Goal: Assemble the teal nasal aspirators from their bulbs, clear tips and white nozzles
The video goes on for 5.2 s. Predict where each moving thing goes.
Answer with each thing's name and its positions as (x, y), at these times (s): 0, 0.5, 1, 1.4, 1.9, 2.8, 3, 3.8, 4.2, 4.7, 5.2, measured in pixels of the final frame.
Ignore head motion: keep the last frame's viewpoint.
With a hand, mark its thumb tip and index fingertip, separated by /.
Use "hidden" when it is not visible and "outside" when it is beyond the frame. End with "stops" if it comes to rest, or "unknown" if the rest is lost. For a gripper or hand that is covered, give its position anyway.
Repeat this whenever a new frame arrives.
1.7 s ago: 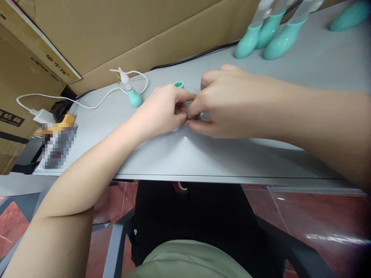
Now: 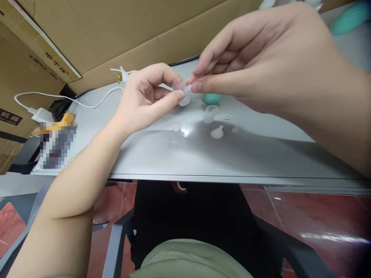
clear plastic tip: (183, 93) (183, 92) (184, 94) (183, 94) (182, 92) (184, 93) (188, 83) (190, 88) (193, 86) (188, 88) (195, 64)
small translucent cap: (188, 88) (188, 88) (189, 93) (190, 93) (189, 89) (190, 91) (192, 81) hidden hidden hidden (201, 62)
left hand: (187, 85)/(178, 93) (188, 86)/(178, 92) (203, 97)/(182, 95) (191, 101)/(175, 94) (188, 90)/(170, 91) (189, 95)/(175, 91) (201, 83)/(178, 88) (187, 88)/(177, 95) (182, 91)/(187, 96) (187, 86)/(177, 95) (183, 91)/(177, 55)
right hand: (168, 97)/(198, 81) (178, 91)/(187, 84) (176, 102)/(191, 93) (184, 100)/(190, 95) (183, 95)/(188, 90) (176, 105)/(195, 95) (177, 111)/(194, 82) (184, 95)/(197, 92) (188, 87)/(195, 89) (182, 90)/(195, 90) (187, 75)/(173, 53)

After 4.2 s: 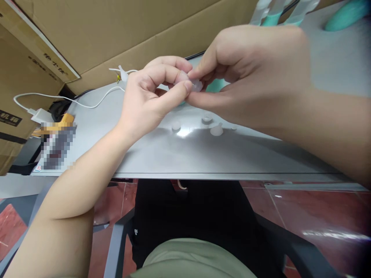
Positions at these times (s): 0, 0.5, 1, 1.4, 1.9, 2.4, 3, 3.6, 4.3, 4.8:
teal bulb: (179, 102) (179, 102) (179, 102) (179, 93) (181, 85) (172, 86) (170, 92) (173, 99) (173, 101) (166, 92)
clear plastic tip: (192, 83) (187, 86) (194, 61) (197, 56) (203, 51) (194, 63) (193, 82) (191, 91) (190, 94) (185, 86)
small translucent cap: hidden hidden (200, 60) (197, 61) (193, 64) (189, 66) hidden hidden hidden hidden
left hand: (181, 89)/(186, 93) (186, 84)/(176, 93) (182, 88)/(175, 53) (178, 96)/(179, 84) (190, 76)/(182, 78) (195, 84)/(185, 83) (198, 92)/(183, 82) (186, 100)/(177, 86) (188, 103)/(187, 90) (191, 103)/(181, 88)
right hand: (187, 85)/(194, 86) (181, 88)/(194, 88) (185, 73)/(172, 50) (190, 56)/(185, 48) (190, 47)/(201, 36) (187, 52)/(200, 53) (184, 77)/(209, 72) (182, 91)/(201, 88) (183, 96)/(197, 93) (175, 83)/(199, 77)

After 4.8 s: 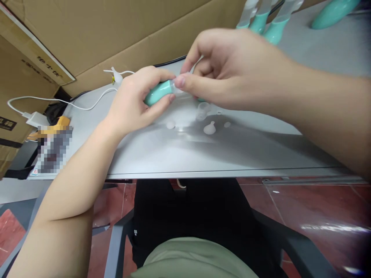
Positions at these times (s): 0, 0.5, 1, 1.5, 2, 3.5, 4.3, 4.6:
teal bulb: (159, 93) (153, 90) (155, 97) (154, 98) (153, 96) (158, 104) (150, 93) (158, 90)
clear plastic tip: (178, 86) (165, 78) (171, 88) (175, 83) (172, 86) (176, 95) (162, 83) (152, 77)
white nozzle: (170, 124) (169, 126) (182, 80) (185, 72) (186, 80) (186, 90) (171, 75) (149, 66)
small translucent cap: hidden hidden hidden (171, 82) (168, 83) hidden (159, 82) hidden
left hand: (183, 103)/(175, 88) (175, 93)/(163, 83) (174, 94)/(166, 93) (179, 82)/(172, 92) (190, 88)/(175, 94) (177, 100)/(170, 93) (173, 86)/(164, 84) (160, 76)/(148, 73)
right hand: (168, 84)/(190, 77) (168, 121)/(179, 131) (180, 78)/(185, 76) (182, 71)/(191, 65) (182, 80)/(180, 80) (181, 95)/(191, 99) (183, 70)/(173, 58) (190, 61)/(180, 66)

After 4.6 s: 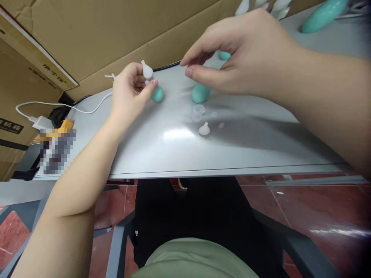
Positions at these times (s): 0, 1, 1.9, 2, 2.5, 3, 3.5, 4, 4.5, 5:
white nozzle: (204, 130) (205, 132) (182, 94) (183, 91) (180, 88) (180, 90) (183, 95) (176, 83) (178, 89) (179, 95)
small translucent valve: (221, 125) (221, 125) (196, 80) (187, 81) (186, 83) (183, 87) (181, 84) (179, 81) (182, 86) (183, 93)
left hand: (158, 80)/(147, 77) (188, 132)/(216, 127) (179, 92)/(162, 104) (176, 91)/(161, 102) (173, 89)/(162, 98) (176, 90)/(171, 89) (187, 94)/(175, 97) (171, 87)/(162, 84) (171, 94)/(159, 89) (173, 106)/(162, 97)
right hand: (185, 66)/(176, 71) (209, 83)/(232, 73) (190, 87)/(193, 75) (185, 79)/(187, 72) (182, 85)/(188, 82) (184, 85)/(188, 86) (177, 96)/(189, 91) (173, 79)/(185, 80) (176, 86)/(183, 85) (177, 96)/(177, 91)

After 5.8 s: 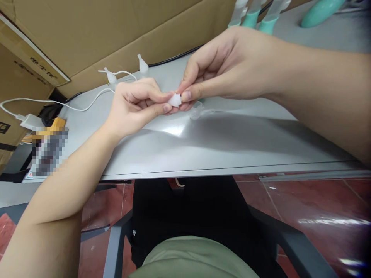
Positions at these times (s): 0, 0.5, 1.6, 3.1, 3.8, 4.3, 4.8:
clear plastic tip: (197, 110) (197, 110) (197, 110) (193, 111) (173, 88) (173, 87) (173, 90)
white nozzle: (175, 100) (168, 77) (175, 99) hidden (176, 123) stops
small translucent cap: (212, 111) (212, 111) (212, 111) hidden (182, 81) (179, 80) (179, 86)
left hand: (168, 127)/(164, 102) (171, 81)/(157, 91) (173, 119)/(169, 102) (185, 111)/(185, 115) (168, 83)/(168, 81) (169, 83)/(169, 80) (173, 80)/(170, 83)
right hand: (171, 102)/(181, 97) (168, 73)/(169, 77) (170, 101)/(183, 96) unknown

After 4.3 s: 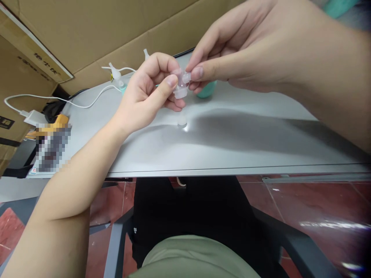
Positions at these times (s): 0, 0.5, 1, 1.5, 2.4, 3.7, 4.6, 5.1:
teal bulb: (206, 90) (206, 90) (206, 90) (206, 90) (206, 90) (206, 90) (187, 76) (173, 84)
clear plastic tip: (180, 83) (180, 87) (181, 87) (180, 77) (185, 80) (215, 46) (204, 36) (190, 58)
small translucent cap: (187, 76) (187, 82) (187, 82) (185, 75) hidden hidden (214, 34) hidden
left hand: (177, 79)/(176, 76) (181, 76)/(176, 79) (176, 79)/(177, 79) (174, 76)/(171, 76) (179, 82)/(170, 95) (193, 109)/(184, 94) (187, 91)/(177, 69) (180, 88)/(174, 94)
right hand: (179, 79)/(187, 74) (176, 87)/(191, 79) (174, 97)/(190, 79) (167, 101)/(181, 70) (179, 86)/(179, 78) (205, 63)/(214, 49) (182, 93)/(207, 38) (174, 65)/(193, 57)

